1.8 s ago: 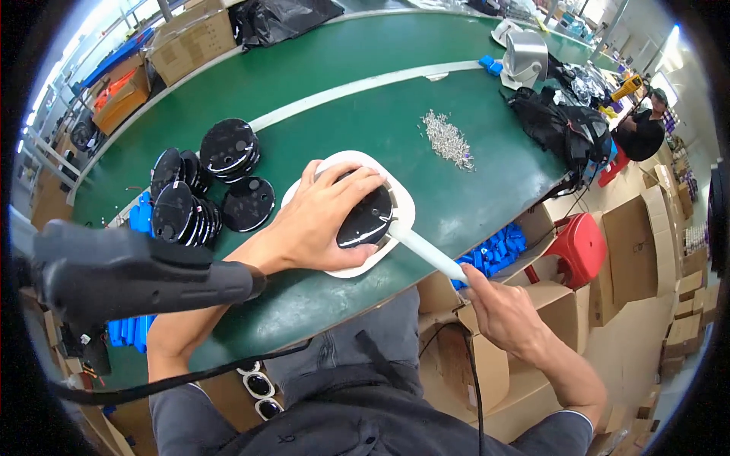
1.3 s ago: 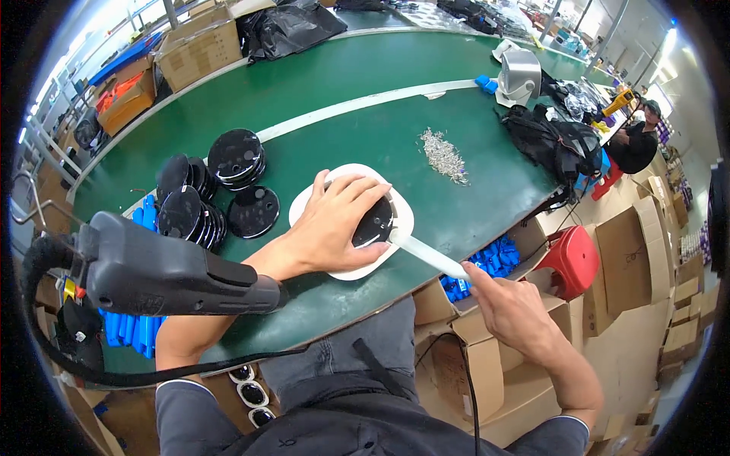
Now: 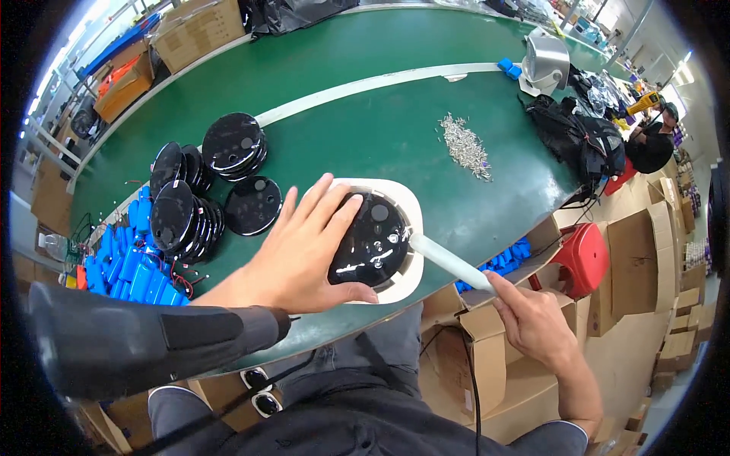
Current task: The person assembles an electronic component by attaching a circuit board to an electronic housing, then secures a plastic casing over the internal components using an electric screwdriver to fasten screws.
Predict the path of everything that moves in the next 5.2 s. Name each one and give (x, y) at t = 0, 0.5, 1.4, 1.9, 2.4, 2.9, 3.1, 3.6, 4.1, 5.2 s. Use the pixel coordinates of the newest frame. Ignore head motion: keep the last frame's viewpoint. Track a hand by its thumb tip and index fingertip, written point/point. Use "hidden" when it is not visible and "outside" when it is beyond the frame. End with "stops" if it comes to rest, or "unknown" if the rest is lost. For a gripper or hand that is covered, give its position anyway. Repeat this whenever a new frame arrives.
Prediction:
glossy black round cover: (363, 238) (367, 243) (370, 243) (369, 238) (367, 239) (370, 239) (369, 240) (364, 239) (363, 230) (399, 244)
white housing with circuit board: (363, 241) (365, 244) (361, 245) (359, 244) (357, 245) (359, 245) (358, 245) (354, 244) (352, 239) (393, 251)
pale plastic pry tool: (453, 264) (457, 270) (448, 268) (448, 269) (449, 269) (444, 273) (436, 276) (442, 268) (432, 262) (471, 238)
left hand: (365, 297)/(368, 204) (375, 293)/(384, 204) (372, 282)/(391, 211) (387, 273)/(409, 232) (382, 272)/(405, 233) (384, 274)/(407, 233) (386, 274)/(407, 228) (384, 275)/(402, 227) (385, 266)/(398, 211) (410, 282)/(441, 219)
right hand: (499, 306)/(490, 275) (509, 306)/(506, 290) (493, 300)/(492, 288) (492, 300)/(494, 293) (495, 299)/(503, 292) (483, 304)/(489, 293) (462, 311)/(469, 302) (481, 300)/(486, 290) (454, 301)/(459, 291) (495, 251)/(510, 251)

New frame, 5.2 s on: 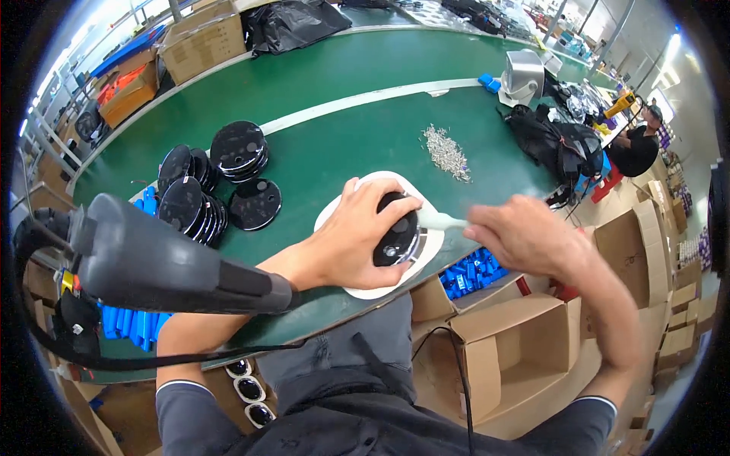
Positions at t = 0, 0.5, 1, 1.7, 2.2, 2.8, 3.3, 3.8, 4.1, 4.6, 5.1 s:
glossy black round cover: (386, 228) (405, 231) (395, 242) (403, 232) (404, 234) (391, 235) (393, 236) (411, 236) (347, 157) (295, 234) hidden
white housing with circuit board: (380, 235) (393, 238) (393, 243) (397, 236) (400, 239) (390, 238) (392, 239) (409, 242) stops
pale plastic pry tool: (449, 222) (473, 254) (463, 273) (466, 261) (468, 260) (465, 275) (454, 286) (467, 271) (535, 197) (506, 153) (509, 163)
left hand: (397, 264)/(420, 204) (426, 260)/(436, 208) (391, 308)/(416, 210) (408, 280)/(419, 203) (408, 275)/(421, 208) (398, 273)/(409, 209) (403, 274)/(413, 208) (425, 271)/(428, 201) (319, 126)/(354, 140) (291, 219)/(291, 211) (252, 190)/(241, 171)
right hand: (471, 231)/(486, 233) (496, 279)/(508, 279) (476, 298)/(486, 297) (478, 289)/(487, 291) (480, 286)/(493, 283) (498, 306)/(508, 304) (473, 314)/(486, 311) (488, 287)/(493, 301) (551, 241)/(555, 239) (512, 172)/(518, 173) (504, 205)/(504, 191)

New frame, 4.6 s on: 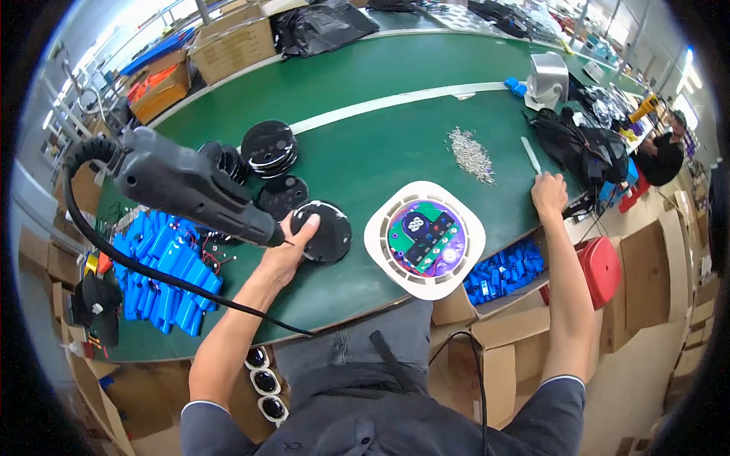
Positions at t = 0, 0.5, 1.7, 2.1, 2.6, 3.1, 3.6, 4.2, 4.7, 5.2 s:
glossy black round cover: (321, 231) hidden hidden hidden hidden hidden (279, 203) stops
white housing with circuit board: (424, 239) (424, 239) (424, 239) (424, 239) (424, 239) (366, 242) (353, 246) (353, 243) (365, 242) (371, 241)
black electric screwdriver: (194, 190) (194, 190) (194, 190) (215, 211) (325, 157) (487, 166) (554, 161) (533, 151) (490, 183) (450, 108)
left hand: (317, 216)/(318, 209) (280, 187)/(271, 168) (304, 225)/(295, 189) (356, 213)/(360, 162) (466, 266)/(492, 217) (389, 213)/(378, 158) (346, 309)/(345, 205) (322, 226)/(315, 168) (334, 216)/(336, 188) (332, 211)/(349, 198)
right hand: (538, 178)/(545, 179) (527, 210)/(527, 196) (395, 269)/(391, 216) (213, 289)/(241, 172) (396, 256)/(525, 176) (434, 221)/(476, 160) (439, 161)/(463, 135) (439, 149)/(457, 115) (362, 214)/(398, 148) (307, 130)/(323, 95)

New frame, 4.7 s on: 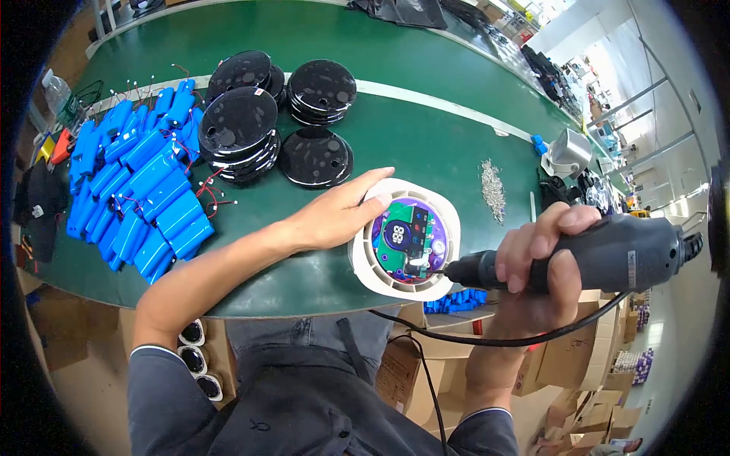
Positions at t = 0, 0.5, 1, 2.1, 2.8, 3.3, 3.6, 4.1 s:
black electric screwdriver: (582, 256) (552, 174) hidden (538, 150) (569, 202) (555, 254) (550, 243) hidden
left hand: (388, 203)/(387, 171) (383, 195)/(395, 186) (387, 193)/(397, 187) (389, 194)/(400, 187) (399, 235)/(411, 221) (402, 238)/(409, 230) (399, 247)/(406, 239) (399, 246)/(405, 239)
right hand: (564, 265)/(572, 217) (514, 149)/(520, 118) unknown

